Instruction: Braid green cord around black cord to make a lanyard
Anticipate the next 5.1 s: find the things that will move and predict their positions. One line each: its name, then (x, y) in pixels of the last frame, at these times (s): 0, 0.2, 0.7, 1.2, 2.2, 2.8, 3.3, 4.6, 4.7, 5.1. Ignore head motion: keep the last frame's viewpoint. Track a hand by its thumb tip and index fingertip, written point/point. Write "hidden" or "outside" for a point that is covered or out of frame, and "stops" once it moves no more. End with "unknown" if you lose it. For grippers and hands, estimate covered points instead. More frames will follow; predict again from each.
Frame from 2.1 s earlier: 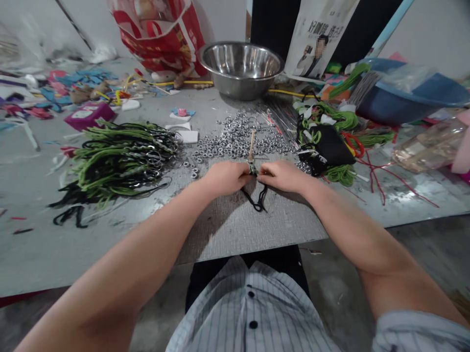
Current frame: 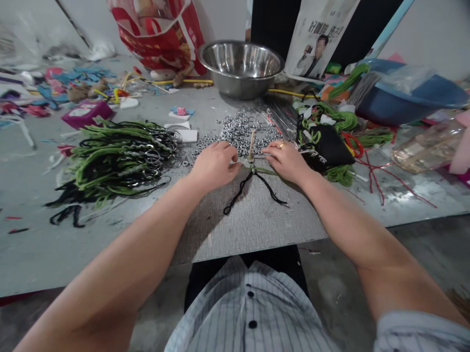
left hand: (237, 163)/(235, 164) (235, 165)/(243, 163) (238, 168)/(246, 169) (240, 171)/(247, 172) (241, 176)/(249, 180) (242, 174)/(247, 176) (247, 174)/(247, 176) (253, 170)/(248, 179) (252, 170)/(249, 178) (255, 164)/(244, 177)
right hand: (266, 156)/(261, 155) (265, 158)/(259, 156) (267, 160)/(263, 160) (264, 163)/(259, 160) (253, 178)/(253, 178) (279, 180)/(284, 180) (285, 183)/(289, 184) (262, 165)/(250, 156) (260, 168)/(246, 160) (256, 167)/(251, 169)

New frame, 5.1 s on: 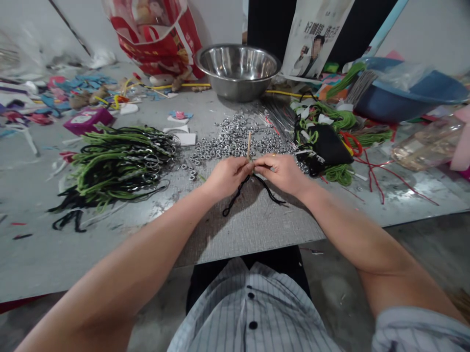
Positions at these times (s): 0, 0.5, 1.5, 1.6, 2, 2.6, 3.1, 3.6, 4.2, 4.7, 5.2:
left hand: (253, 166)/(243, 178) (249, 171)/(249, 175) (247, 181)/(247, 182) (247, 178)/(247, 178) (254, 165)/(246, 181) (249, 171)/(250, 175) (245, 180)/(247, 180) (247, 181)/(247, 181) (246, 180)/(248, 182) (243, 179)/(246, 182) (224, 182)/(225, 187)
right hand: (254, 168)/(249, 171) (256, 171)/(254, 175) (261, 178)/(260, 182) (261, 176)/(260, 179) (256, 172)/(256, 175) (257, 173)/(257, 175) (264, 180)/(262, 182) (257, 179)/(256, 181) stops

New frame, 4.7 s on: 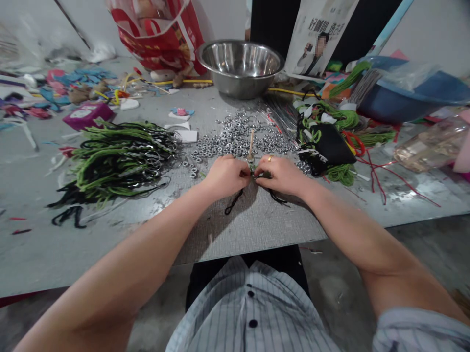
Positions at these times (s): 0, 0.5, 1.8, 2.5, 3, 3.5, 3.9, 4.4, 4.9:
left hand: (244, 177)/(247, 180) (225, 180)/(226, 185) (242, 154)/(238, 158) (245, 168)/(258, 150) (251, 165)/(255, 168) (252, 166)/(254, 171) (249, 167)/(254, 172) (243, 165)/(247, 169) (248, 168)/(248, 172)
right hand: (257, 180)/(255, 179) (258, 180)/(257, 179) (250, 175)/(247, 166) (258, 164)/(259, 168) (256, 160)/(261, 169) (255, 160)/(262, 170) (256, 166)/(260, 170) (249, 188)/(245, 185) (249, 203)/(247, 200)

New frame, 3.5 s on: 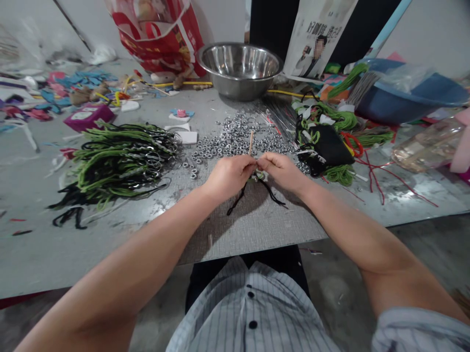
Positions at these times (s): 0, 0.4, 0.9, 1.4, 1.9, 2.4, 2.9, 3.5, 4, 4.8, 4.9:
left hand: (251, 167)/(254, 172) (249, 168)/(254, 172) (242, 166)/(247, 170) (248, 169)/(248, 173) (248, 176)/(248, 180) (245, 177)/(248, 182) (247, 178)/(248, 183) (247, 179)/(249, 183) (249, 180)/(251, 181) (253, 182)/(252, 179) (253, 182)/(252, 180)
right hand: (255, 161)/(261, 171) (256, 167)/(260, 171) (248, 188)/(245, 185) (249, 204)/(247, 201) (253, 218)/(247, 210) (258, 183)/(255, 177) (257, 183)/(255, 179) (259, 179)/(256, 180) (260, 179)/(259, 182) (275, 161)/(275, 163) (277, 159)/(277, 162)

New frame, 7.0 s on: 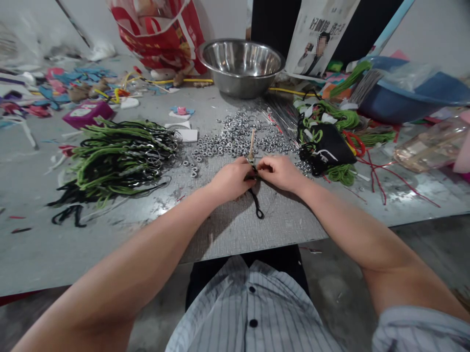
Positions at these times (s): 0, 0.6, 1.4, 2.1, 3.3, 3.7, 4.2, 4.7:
left hand: (251, 181)/(251, 179) (250, 177)/(252, 177) (251, 179)/(252, 178) (261, 182)/(254, 177) (241, 176)/(249, 171) (238, 175)/(248, 172) (252, 173)/(256, 170) (252, 171)/(251, 175)
right hand: (258, 173)/(257, 174) (259, 180)/(255, 181) (258, 179)/(258, 169) (262, 178)/(250, 158) (259, 189)/(249, 166) (256, 213)/(252, 216) (259, 164)/(262, 163) (264, 157)/(268, 156)

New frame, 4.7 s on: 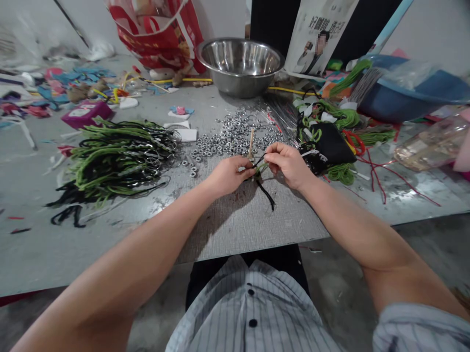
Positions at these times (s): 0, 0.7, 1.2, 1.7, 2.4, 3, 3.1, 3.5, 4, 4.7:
left hand: (252, 171)/(250, 175) (249, 171)/(251, 160) (250, 170)/(253, 170) (247, 170)/(249, 172) (249, 181)/(251, 180) stops
right hand: (263, 157)/(268, 156) (255, 171)/(256, 172) (256, 167)/(258, 168) (253, 181)/(254, 178) (258, 179)/(257, 178) (258, 185)/(254, 186) (258, 185)/(255, 187) (259, 185)/(256, 187) (261, 187)/(259, 194) (263, 202)/(275, 210)

